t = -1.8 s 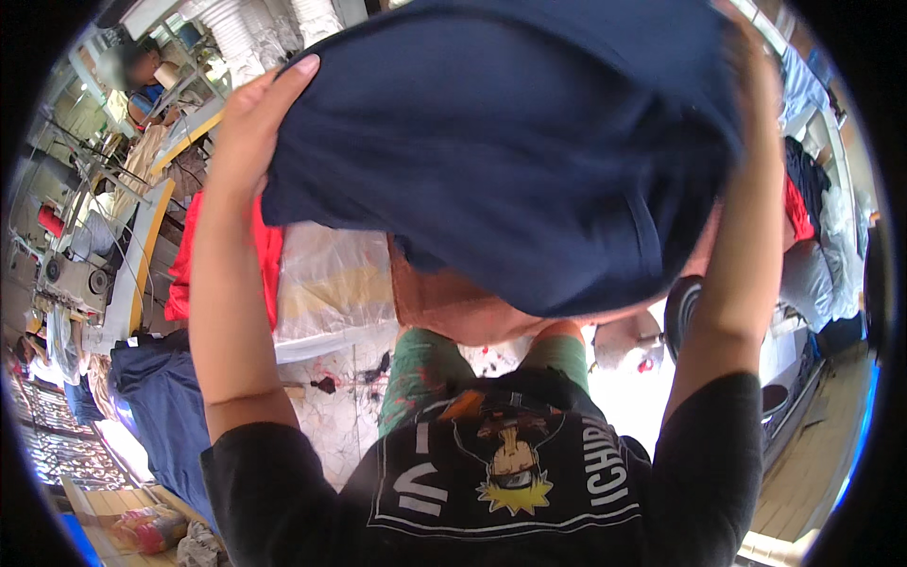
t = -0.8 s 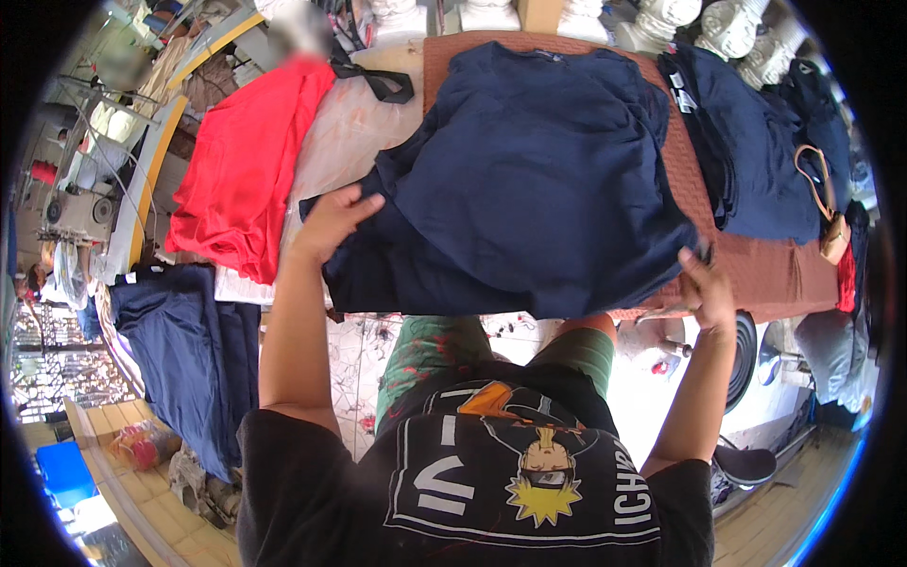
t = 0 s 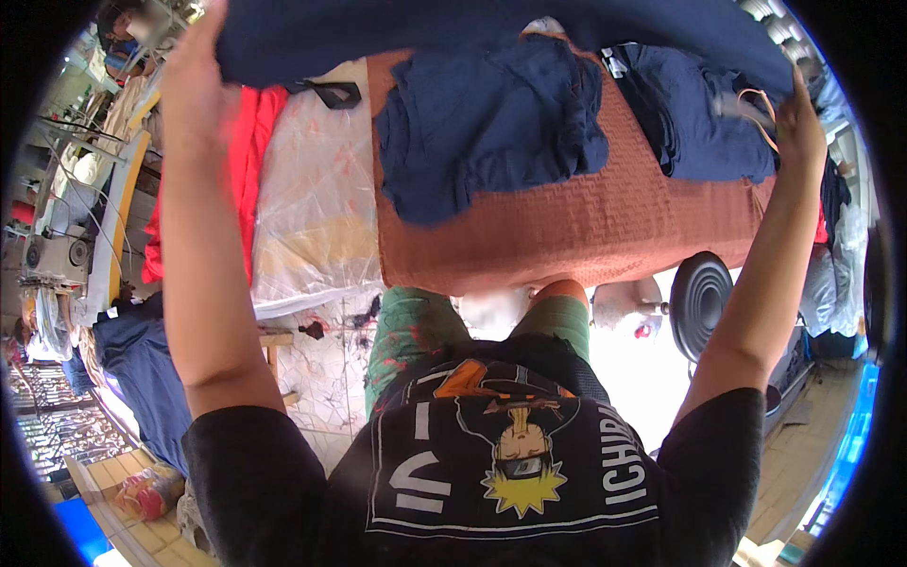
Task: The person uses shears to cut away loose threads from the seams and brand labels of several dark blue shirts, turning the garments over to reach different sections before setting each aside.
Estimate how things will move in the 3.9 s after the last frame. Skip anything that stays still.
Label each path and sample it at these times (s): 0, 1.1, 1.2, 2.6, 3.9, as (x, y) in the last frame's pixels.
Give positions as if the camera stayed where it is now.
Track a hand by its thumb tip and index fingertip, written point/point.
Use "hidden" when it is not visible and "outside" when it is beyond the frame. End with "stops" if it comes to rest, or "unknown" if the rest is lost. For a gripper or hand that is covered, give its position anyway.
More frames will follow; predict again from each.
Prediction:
dark blue shirt: (468, 17) (513, 188) (513, 188) (529, 141) (508, 98)
small thread shears: hidden (592, 196) (541, 217) (742, 211) (766, 86)
left hand: (203, 6)/outside (414, 252)/(409, 247) (413, 251)/(409, 245) (315, 155)/(331, 144) outside
right hand: (797, 71)/(794, 88) (561, 192)/(566, 187) (512, 226)/(520, 198) (722, 195)/(726, 199) (726, 70)/(733, 90)

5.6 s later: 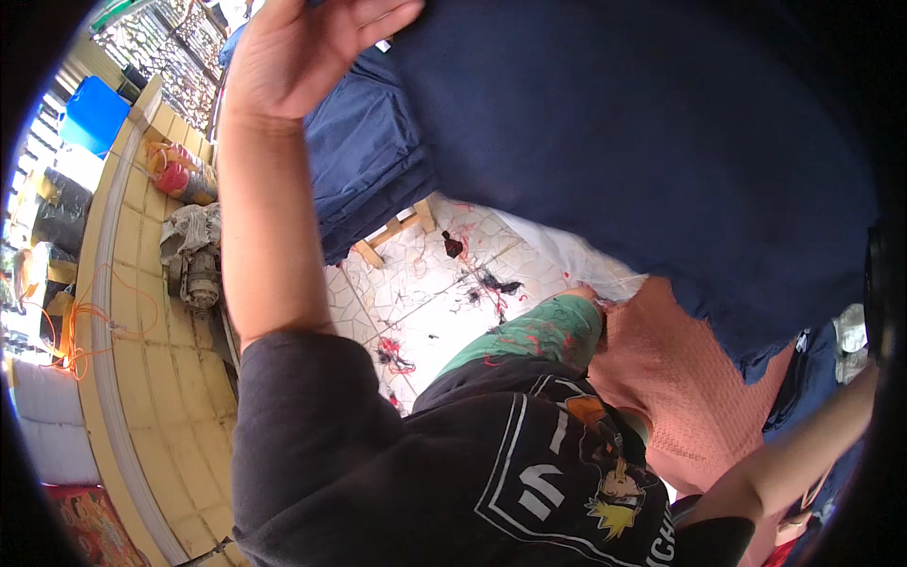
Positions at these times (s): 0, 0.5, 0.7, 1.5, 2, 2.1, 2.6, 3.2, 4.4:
dark blue shirt: (638, 142) (296, 35) (337, 128) (360, 127) stops
dark blue shirt: (773, 255) (773, 255) (773, 255) (773, 255) (752, 295) (763, 293) (746, 339) (758, 331) (728, 316)
small thread shears: hidden outside (593, 24) (784, 295) (798, 389) (799, 402) (815, 428) (759, 393) (794, 409)
left hand: outside (127, 146)/(136, 127) (236, 209)/(243, 211) (670, 257)/(678, 227) (707, 228)/(697, 218) (725, 191)/(714, 191) (767, 290)/(758, 293) (761, 307)/(744, 316) (805, 292)/(809, 272)

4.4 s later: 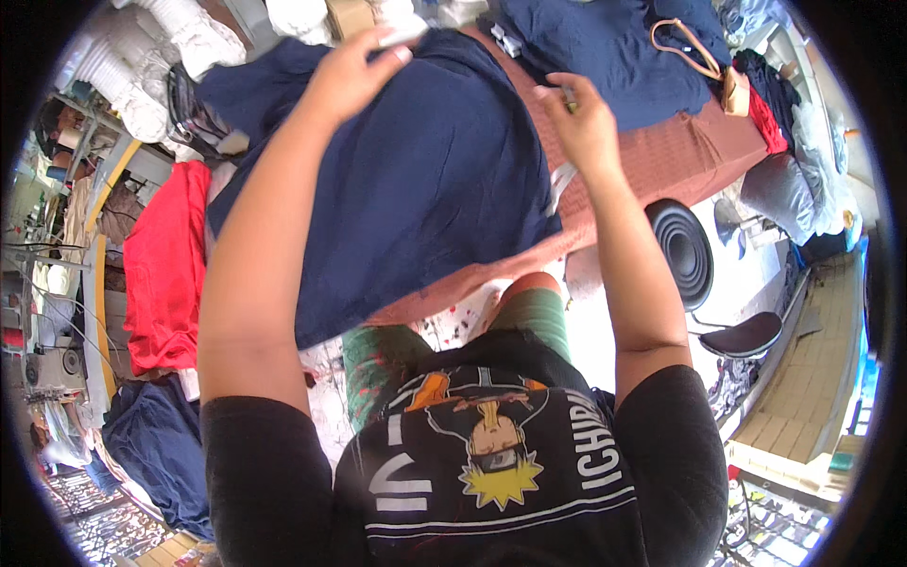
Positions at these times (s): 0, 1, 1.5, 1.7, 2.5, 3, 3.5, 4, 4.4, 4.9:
dark blue shirt: (404, 177) (376, 179) (376, 179) (376, 179) (376, 179) (376, 179) (367, 198) (361, 193) stops
small thread shears: (570, 99) (616, 150) (504, 215) (483, 222) (492, 192) (485, 222) (469, 225) (462, 225) (459, 205) (464, 215)
left hand: (404, 52)/(392, 34) (288, 214)/(284, 202) (448, 236)/(450, 218) (443, 239)/(443, 221) (447, 251)/(445, 226) (451, 227)/(448, 222) (447, 216)/(444, 215) (434, 227)/(429, 226) stops
right hand: (541, 87)/(553, 82) (585, 144)/(588, 141) (484, 226)/(488, 216) (476, 243)/(482, 233) (495, 202)/(490, 184) (485, 226)/(480, 216) (473, 229)/(475, 221) (470, 226)/(471, 220) (464, 211)/(461, 200) (469, 218)/(464, 211)

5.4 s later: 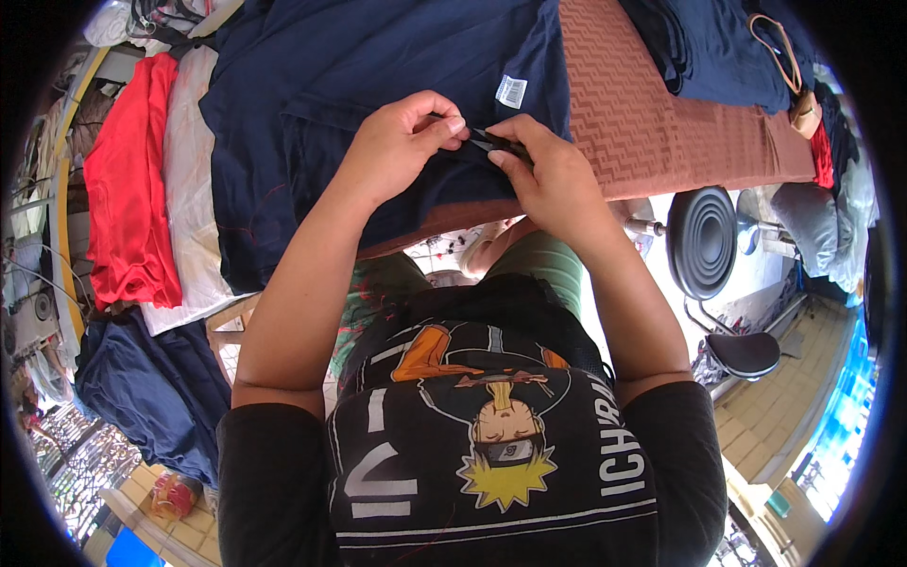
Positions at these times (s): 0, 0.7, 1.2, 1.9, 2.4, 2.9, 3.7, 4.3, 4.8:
dark blue shirt: (368, 85) (369, 79) (376, 64) (370, 82) (370, 85) (383, 75) (377, 92) (362, 113) (347, 125)
small thread shears: (496, 143) (524, 165) (570, 136) (567, 136) (526, 143) (579, 132) (583, 136) (511, 101) (497, 109)
left hand: (458, 122)/(458, 124) (432, 159)/(445, 141) (431, 99)/(428, 81) (487, 123)/(480, 119) (486, 122)/(482, 120) (498, 220)/(474, 247) (522, 147)/(517, 137) (217, 178)/(241, 170) (403, 234)/(388, 222)
right hand: (498, 152)/(501, 136) (513, 178)/(520, 146) (540, 138)/(542, 131) (539, 139)/(538, 134) (522, 152)/(520, 136) (559, 136)/(566, 115) (554, 125)/(557, 144) (472, 108)/(485, 86) (476, 115)/(485, 98)

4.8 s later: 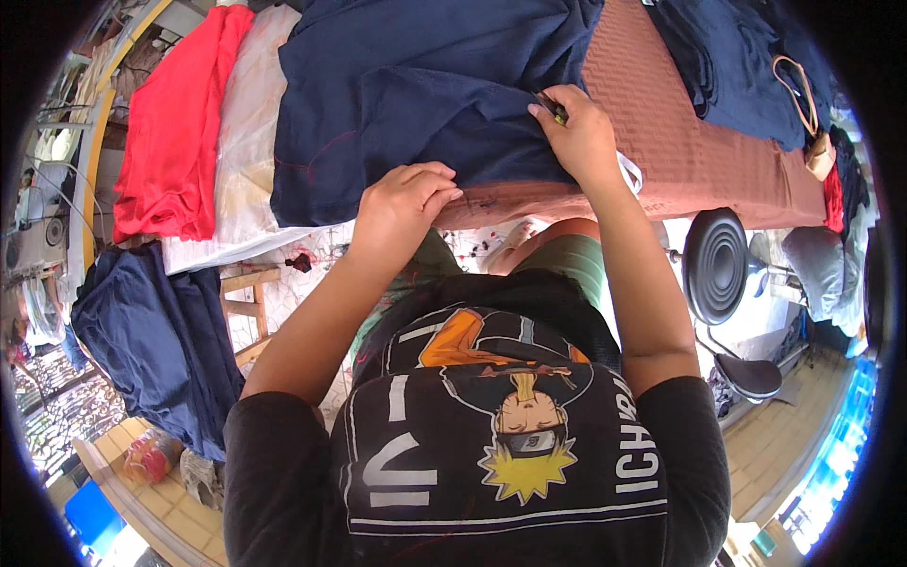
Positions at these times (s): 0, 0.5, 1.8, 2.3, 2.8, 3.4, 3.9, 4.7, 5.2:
dark blue shirt: (425, 92) (420, 99) (497, 83) (480, 78) (502, 86) (504, 93) stops
small thread shears: (553, 108) (554, 107) hidden (662, 103) (622, 119) (514, 137) (514, 137) (513, 144) (509, 153)
loose red thread: (319, 153) (319, 153) (319, 153) (319, 153) (319, 153) hidden hidden hidden (474, 158)
left hand: (459, 198)/(448, 185) (469, 208)/(510, 187) (416, 187)/(434, 147) (358, 183)/(371, 154) (445, 164)/(454, 147) (456, 156)/(460, 145) (459, 154)/(461, 147) (460, 166)/(462, 153) (452, 157)/(454, 153)
right hand: (534, 110)/(543, 97) (534, 106)/(545, 95) (734, 142)/(741, 132) (637, 88)/(630, 59) (584, 119)/(592, 99) (497, 149)/(500, 127) (502, 150)/(503, 129) (503, 154)/(501, 137) (503, 168)/(498, 147)

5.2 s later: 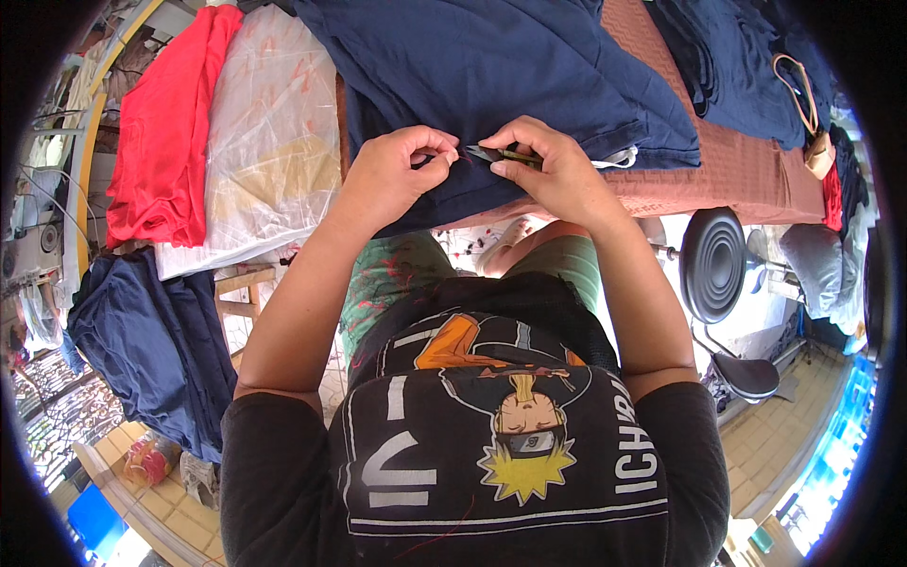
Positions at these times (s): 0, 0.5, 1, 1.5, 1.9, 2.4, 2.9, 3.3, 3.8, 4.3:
small thread shears: (502, 155) (501, 153) (537, 134) (534, 161) (525, 213) (534, 203) (504, 256) (501, 203) (467, 199) (508, 175)
loose red thread: (466, 159) (462, 149) (398, 283) (459, 212) (439, 245) (448, 244) hidden hidden hidden hidden
left hand: (443, 159)/(445, 154) (450, 154)/(451, 149) (315, 308)/(327, 282) (406, 242)/(414, 234) (398, 250)/(405, 244) (407, 249)/(409, 241) (428, 218)/(424, 196) (428, 219)/(431, 206) (423, 198)/(423, 191) (400, 251)/(368, 227)
right hand: (495, 170)/(490, 148) (495, 168)/(488, 149) (524, 146)/(522, 122) (519, 180)/(517, 150) (499, 233)/(494, 216) (499, 229)/(485, 223) (474, 292)/(476, 265) (479, 224)/(484, 185) (462, 210)/(464, 192) (492, 197)/(504, 169)

